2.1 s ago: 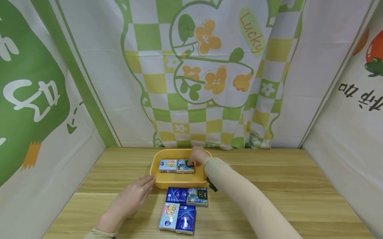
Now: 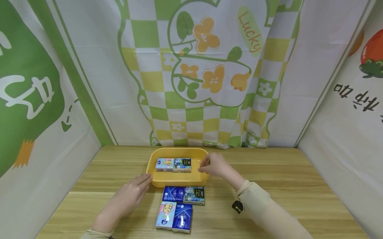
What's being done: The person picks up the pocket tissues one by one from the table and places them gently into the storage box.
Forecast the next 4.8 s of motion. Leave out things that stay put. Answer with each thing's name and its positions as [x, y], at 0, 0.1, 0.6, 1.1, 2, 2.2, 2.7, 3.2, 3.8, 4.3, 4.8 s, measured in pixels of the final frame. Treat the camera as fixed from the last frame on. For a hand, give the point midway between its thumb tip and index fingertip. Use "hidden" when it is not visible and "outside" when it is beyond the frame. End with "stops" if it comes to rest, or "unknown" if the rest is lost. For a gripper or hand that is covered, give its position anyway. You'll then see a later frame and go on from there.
right hand: [195, 168] [195, 169] [198, 176] [200, 182] [197, 191] [197, 192] [196, 192] [196, 193] [196, 195] stops

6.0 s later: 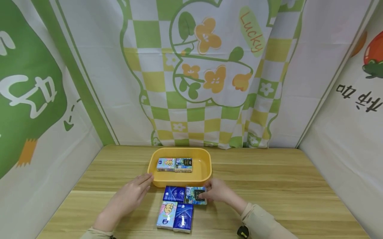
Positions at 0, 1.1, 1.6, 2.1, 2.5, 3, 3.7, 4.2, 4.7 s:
blue-green floral tissue pack with black label: [196, 195] [199, 188] [199, 185] [198, 179] [197, 174] [196, 169] [197, 162] [199, 160] [200, 159]
right hand: [196, 194] [198, 183] [198, 179] [197, 174] [196, 168] [195, 163] [195, 158] [197, 159] [198, 158]

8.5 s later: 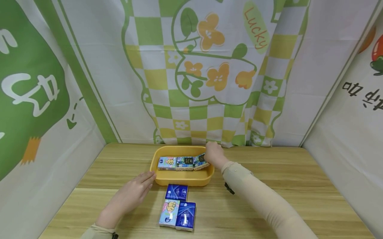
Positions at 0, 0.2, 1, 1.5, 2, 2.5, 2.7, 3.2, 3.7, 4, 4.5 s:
right hand: [203, 155] [202, 156] [200, 154] [198, 155] [195, 155] [193, 154] [193, 153] [192, 152] [190, 155] stops

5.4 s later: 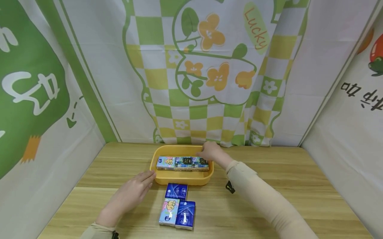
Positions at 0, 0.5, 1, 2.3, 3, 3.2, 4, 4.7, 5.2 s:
right hand: [195, 155] [194, 158] [192, 167] [183, 196] [183, 205] [184, 206] stops

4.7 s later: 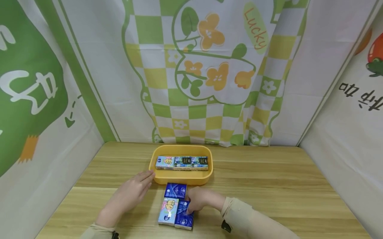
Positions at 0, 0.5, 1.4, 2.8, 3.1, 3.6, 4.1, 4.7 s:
dark blue tissue pack: [185, 215] [186, 215] [186, 215] [190, 207] [189, 204] [187, 193] [184, 186] [182, 176]
right hand: [184, 207] [185, 207] [185, 206] [186, 197] [186, 193] [185, 184] [184, 177] [182, 168]

